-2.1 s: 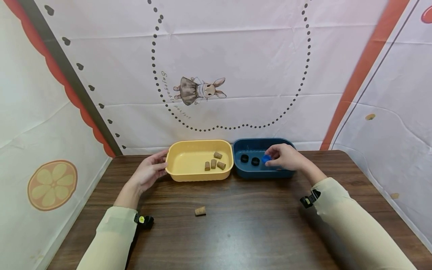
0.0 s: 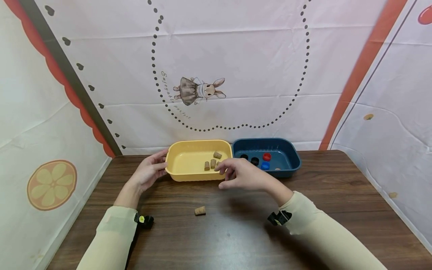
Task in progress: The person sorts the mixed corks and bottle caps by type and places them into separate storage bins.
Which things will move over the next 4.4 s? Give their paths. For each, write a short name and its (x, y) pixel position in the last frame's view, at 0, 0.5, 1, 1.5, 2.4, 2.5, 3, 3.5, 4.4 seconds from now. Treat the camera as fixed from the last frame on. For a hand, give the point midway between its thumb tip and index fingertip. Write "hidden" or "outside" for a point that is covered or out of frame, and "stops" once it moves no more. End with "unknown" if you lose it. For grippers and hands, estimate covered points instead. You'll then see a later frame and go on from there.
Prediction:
brown cork: (200, 211) (200, 211) (200, 211) (199, 211) (199, 193) (200, 188) (202, 171) (208, 164) (216, 170)
right hand: (214, 180) (198, 194) (194, 206) (195, 214) (195, 196) (196, 192) (198, 173) (204, 167) (212, 161)

